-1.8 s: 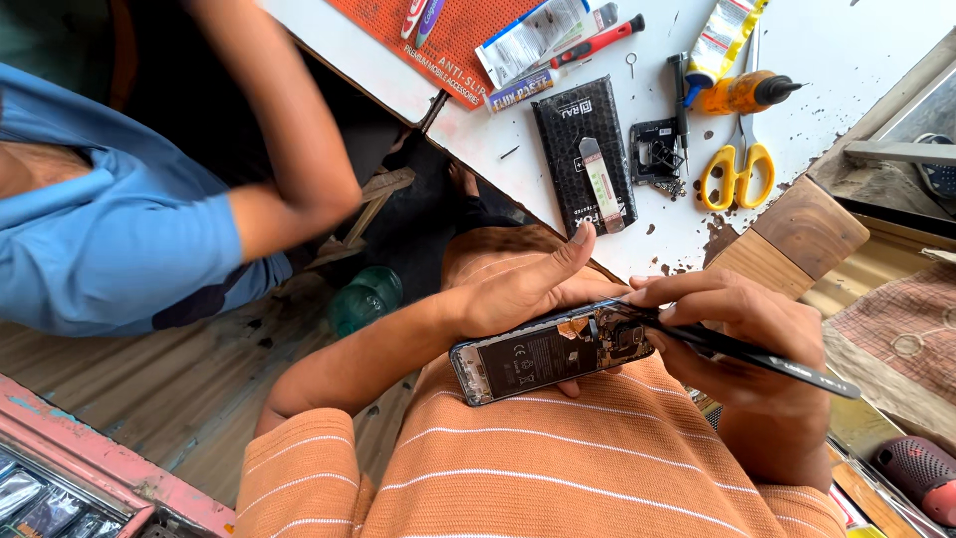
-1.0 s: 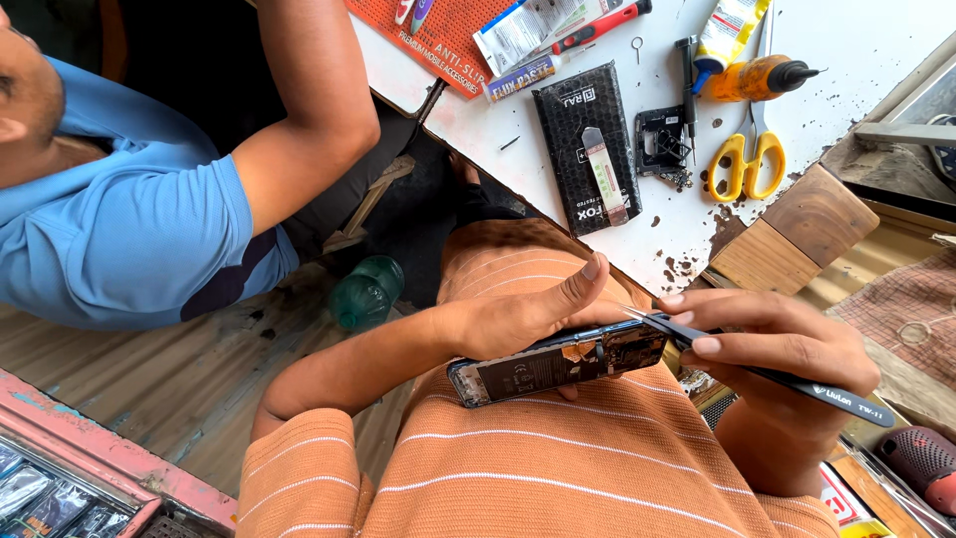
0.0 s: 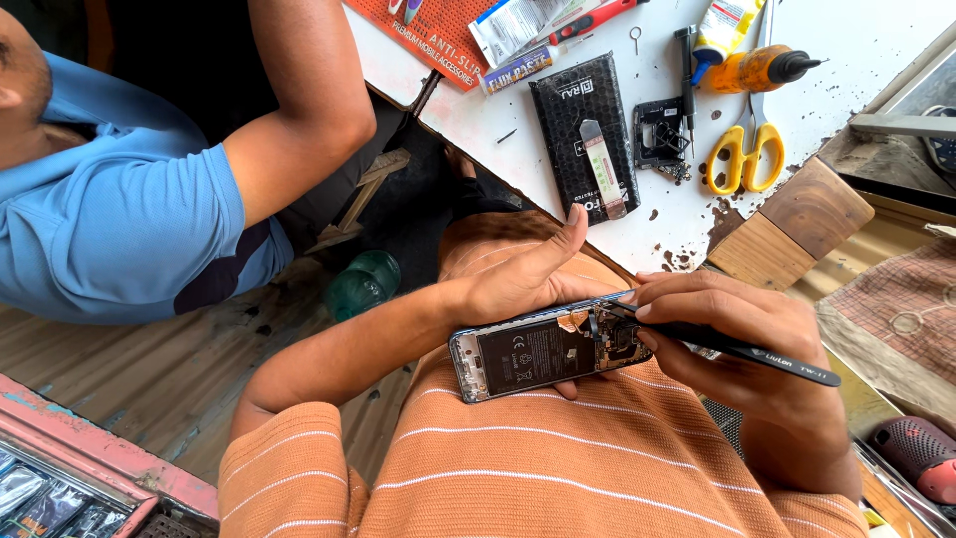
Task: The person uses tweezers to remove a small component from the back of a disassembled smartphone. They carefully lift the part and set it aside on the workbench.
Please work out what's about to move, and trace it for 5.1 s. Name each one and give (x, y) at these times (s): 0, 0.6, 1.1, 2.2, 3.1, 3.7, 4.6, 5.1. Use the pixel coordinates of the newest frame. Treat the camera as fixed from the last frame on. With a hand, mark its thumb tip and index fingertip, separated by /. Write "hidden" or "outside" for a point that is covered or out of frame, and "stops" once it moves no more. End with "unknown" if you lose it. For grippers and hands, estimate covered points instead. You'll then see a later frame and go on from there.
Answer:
black tweezers: (724, 344) (730, 326) (729, 329) (708, 360) (723, 398) (728, 375) (717, 318) (726, 306)
left hand: (574, 209)/(643, 319) (585, 210)/(646, 318) (589, 211)/(651, 317) (586, 209)/(649, 310) (589, 243)/(648, 334) (584, 222)/(643, 331) (577, 220)/(650, 342) (588, 227)/(644, 348)
right hand: (647, 341)/(648, 310) (656, 337)/(652, 301) (657, 337)/(655, 303) (636, 335)/(642, 317) (653, 368)/(664, 348) (645, 346)/(665, 325) (647, 332)/(642, 307) (663, 326)/(657, 297)

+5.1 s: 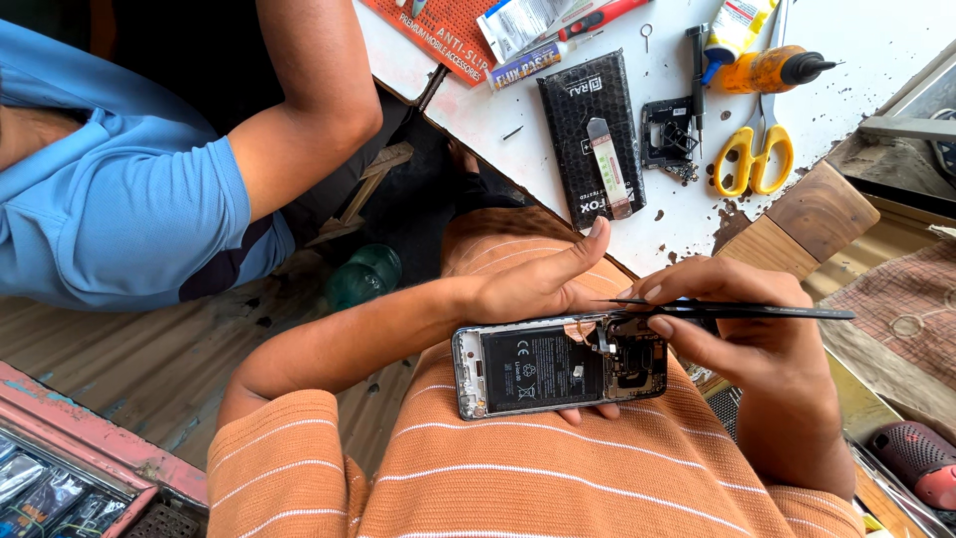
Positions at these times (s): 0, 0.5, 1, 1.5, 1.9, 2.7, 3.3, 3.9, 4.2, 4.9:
opened smartphone: (560, 365) (565, 379) (566, 383) (563, 373) (563, 372) (560, 374) (562, 376) (560, 372) (558, 369) (561, 363)
black tweezers: (730, 309) (768, 340) (772, 348) (773, 367) (767, 367) (743, 415) (747, 412) (730, 409) (733, 396) (740, 339)
left hand: (593, 226)/(646, 349) (628, 279)/(647, 333) (635, 290)/(659, 337) (623, 252)/(667, 354) (620, 251)/(664, 356) (627, 265)/(656, 340) (636, 270)/(641, 334) (628, 266)/(650, 335) (620, 244)/(653, 347) (596, 263)/(636, 328)
right hand: (667, 327)/(661, 298) (697, 359)/(690, 329) (699, 369)/(692, 338) (689, 371)/(686, 340) (680, 367)/(682, 334) (661, 374)/(676, 360) (650, 391)/(667, 359) (650, 371)/(666, 354) (652, 358)/(667, 343) (662, 330)/(681, 302)

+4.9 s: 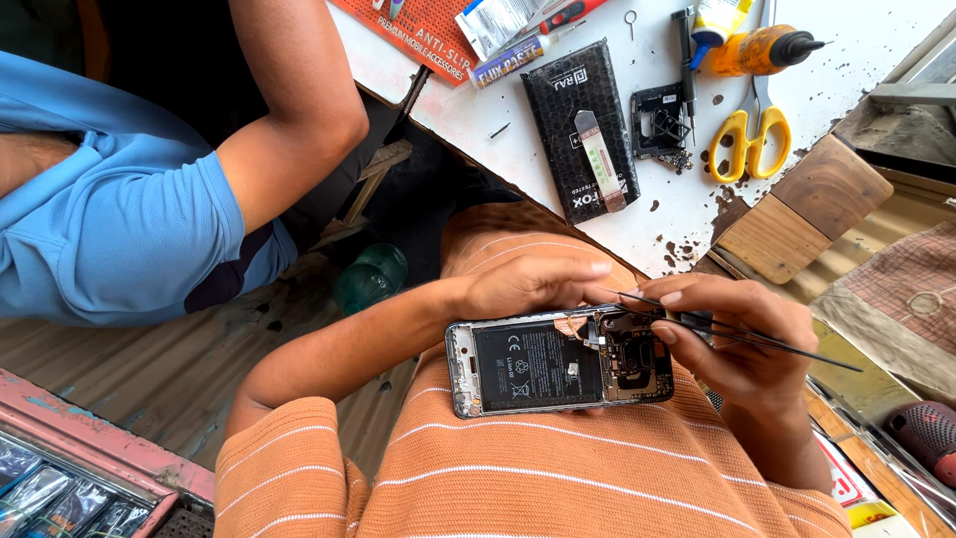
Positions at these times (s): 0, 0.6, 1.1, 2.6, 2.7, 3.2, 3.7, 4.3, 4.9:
opened smartphone: (559, 362) (557, 353) (612, 280) (619, 287) (618, 288) (622, 284) (595, 272) stops
black tweezers: (738, 332) (761, 339) (731, 302) (744, 312) (742, 311) (745, 296) (693, 280) (699, 281) (701, 293)
left hand: (590, 260)/(634, 323) (579, 296)/(590, 299) (552, 246)/(563, 235) (535, 257)/(537, 247) (535, 254)/(540, 244) (541, 253)/(549, 242) (552, 248)/(559, 241) (553, 242)/(562, 235) (537, 229)/(543, 227)
right hand: (659, 325)/(677, 296) (719, 317)/(709, 285) (642, 327)/(725, 286) (649, 334)/(734, 298) (647, 328)/(734, 290) (660, 323)/(737, 287) (630, 297)/(681, 267) (631, 300)/(688, 270) (625, 316)/(689, 280)

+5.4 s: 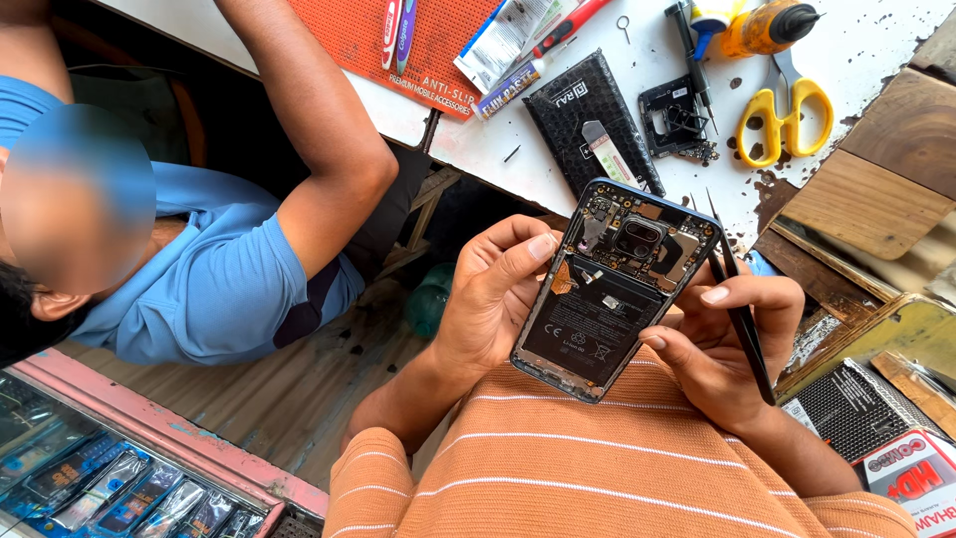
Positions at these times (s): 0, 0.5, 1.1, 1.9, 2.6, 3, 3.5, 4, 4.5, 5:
opened smartphone: (614, 290) (614, 290) (616, 279) (623, 303) (624, 327) (625, 329) (634, 323) (637, 313) (643, 301) (642, 298)
black tweezers: (739, 302) (738, 303) (733, 291) (725, 301) (717, 311) (725, 316) (727, 309) (716, 306) (721, 320) (727, 314)
left hand: (541, 240)/(550, 239) (540, 240)/(552, 238) (556, 242)/(566, 239) (643, 251)/(643, 247) (654, 272)/(662, 275) (654, 273)/(662, 277) (645, 305)/(662, 267) (646, 305)/(656, 259) (653, 311)/(648, 256) (652, 305)/(646, 256)
right hand: (656, 333)/(718, 287) (651, 335)/(716, 291) (652, 317)/(713, 277) (663, 325)/(669, 325) (653, 316)/(660, 319) (656, 315)/(663, 317) (658, 308)/(666, 311) (655, 310)/(665, 310) (656, 296)/(679, 319) (656, 291)/(685, 315)

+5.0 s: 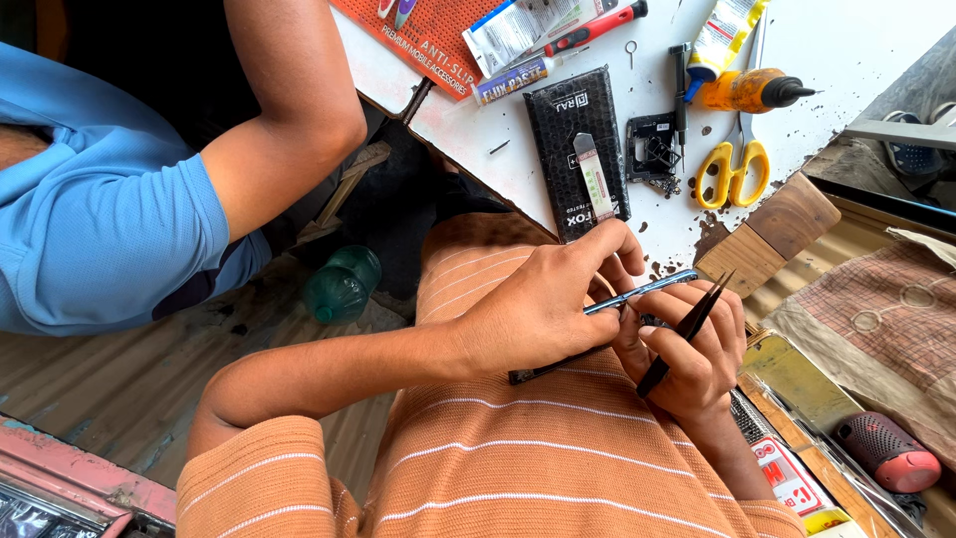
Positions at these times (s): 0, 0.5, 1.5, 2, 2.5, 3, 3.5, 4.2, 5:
opened smartphone: (615, 309) (615, 308) (613, 324) (583, 310) stops
black tweezers: (686, 332) (682, 333) (726, 328) (719, 280) (736, 282) (735, 293) stops
left hand: (630, 317)/(629, 270) (629, 315)/(626, 268) (622, 314)/(625, 281) (588, 274)/(599, 260) (584, 268)/(587, 259) (590, 269)/(591, 262) (594, 275)/(588, 268) (594, 275)/(581, 258) (581, 273)/(573, 247)
right hand: (620, 304)/(653, 329) (622, 299)/(651, 327) (649, 310)/(700, 319) (653, 294)/(708, 270) (660, 299)/(725, 280) (660, 305)/(725, 291) (657, 310)/(724, 298) (656, 308)/(724, 294) (658, 304)/(724, 290)

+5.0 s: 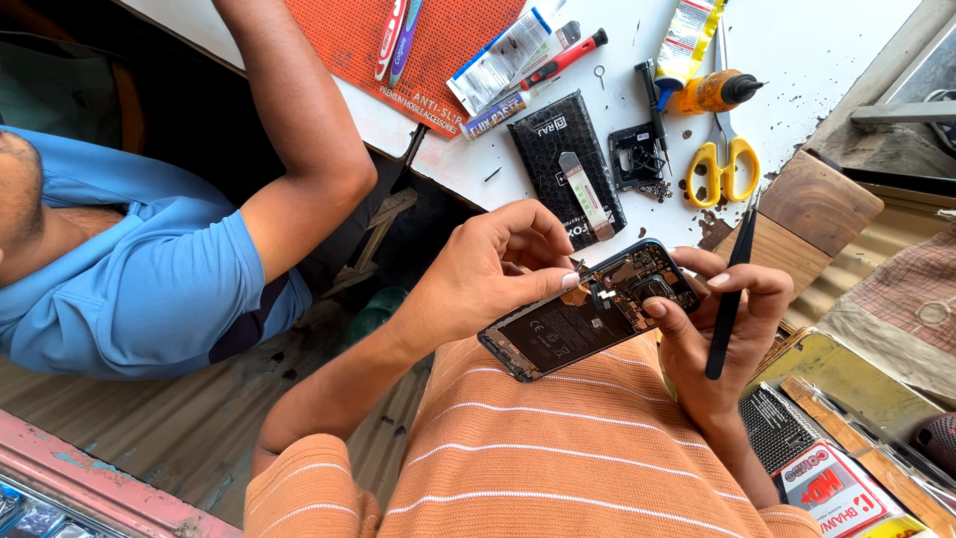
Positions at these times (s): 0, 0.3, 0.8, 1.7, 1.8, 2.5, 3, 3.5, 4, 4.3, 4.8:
black tweezers: (732, 285) (736, 288) (735, 288) (735, 285) (735, 286) (732, 289) (729, 284) (730, 286) (731, 284) (731, 284) (708, 258)
small flex cable component: (578, 267) (576, 263) (574, 267) (575, 263) (577, 262) (578, 263) (575, 263) (580, 263) (579, 265) (576, 259) (585, 229)
left hand: (572, 278)/(564, 255) (574, 277)/(566, 251) (567, 280)/(562, 250) (568, 276)/(568, 249) (570, 277)/(566, 248) (569, 269)/(566, 241) (566, 262)/(558, 231) (572, 268)/(561, 231) (581, 255)/(583, 217) (575, 248)/(584, 215) (572, 229)/(587, 197)
right hand: (660, 304)/(725, 283) (661, 304)/(727, 287) (659, 305)/(725, 289) (660, 302)/(726, 286) (660, 302)/(726, 286) (659, 304)/(725, 284) (658, 302)/(722, 286) (657, 304)/(721, 288) (659, 302)/(724, 287) (660, 301)/(724, 282) (650, 276)/(702, 257)

